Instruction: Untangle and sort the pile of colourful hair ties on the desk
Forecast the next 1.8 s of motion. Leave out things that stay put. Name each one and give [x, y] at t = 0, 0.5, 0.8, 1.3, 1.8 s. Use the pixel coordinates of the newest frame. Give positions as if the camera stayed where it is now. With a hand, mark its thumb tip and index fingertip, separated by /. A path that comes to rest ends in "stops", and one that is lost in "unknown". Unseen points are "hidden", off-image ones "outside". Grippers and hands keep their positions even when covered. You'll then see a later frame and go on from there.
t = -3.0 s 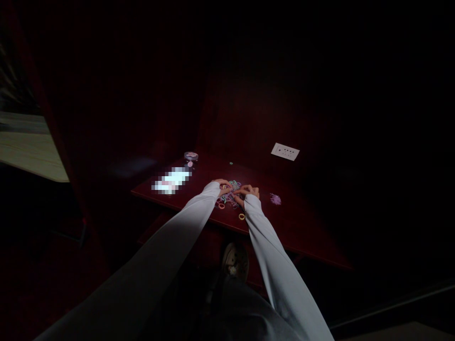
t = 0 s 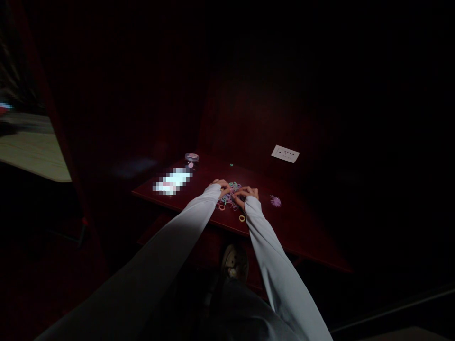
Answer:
right hand: [232, 195]/[232, 196] [234, 193]/[234, 196] [235, 194]/[235, 196] [234, 192]/[236, 196] [244, 187]/[244, 192]

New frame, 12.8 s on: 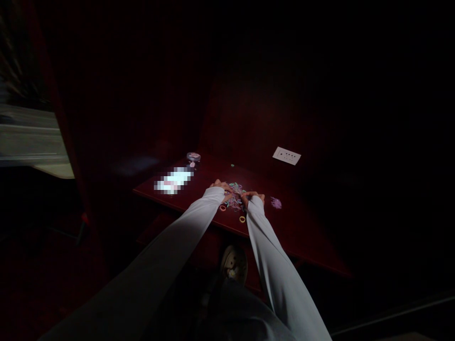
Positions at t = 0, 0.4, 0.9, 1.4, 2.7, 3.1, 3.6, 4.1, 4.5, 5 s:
left hand: [230, 195]/[232, 193] [230, 194]/[232, 194] [230, 186]/[233, 188] stops
right hand: [242, 195]/[242, 196] [244, 193]/[244, 195] [237, 190]/[238, 194] [237, 190]/[238, 193] [272, 196]/[271, 201] [273, 195]/[272, 200] [245, 199]/[247, 197] [250, 195]/[250, 197] [247, 190]/[248, 193] [250, 188]/[247, 188]

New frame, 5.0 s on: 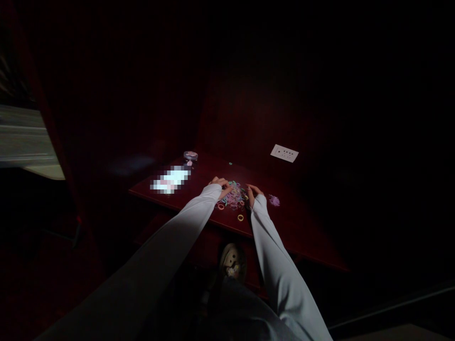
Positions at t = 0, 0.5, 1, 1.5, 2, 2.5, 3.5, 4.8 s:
left hand: [230, 187]/[229, 190] [236, 197]/[238, 197] [229, 186]/[232, 187] [227, 181]/[229, 186] [228, 182]/[229, 186] [230, 186]/[232, 189] [220, 175]/[222, 180] [216, 171]/[223, 180]

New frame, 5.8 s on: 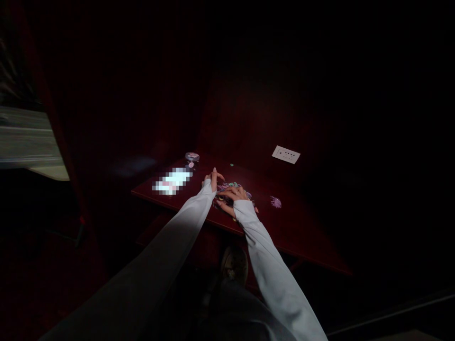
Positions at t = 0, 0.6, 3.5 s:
left hand: [214, 166]/[223, 181] [214, 164]/[223, 181] [225, 189]/[230, 189]
right hand: [217, 201]/[216, 194] [234, 190]/[232, 190] unknown

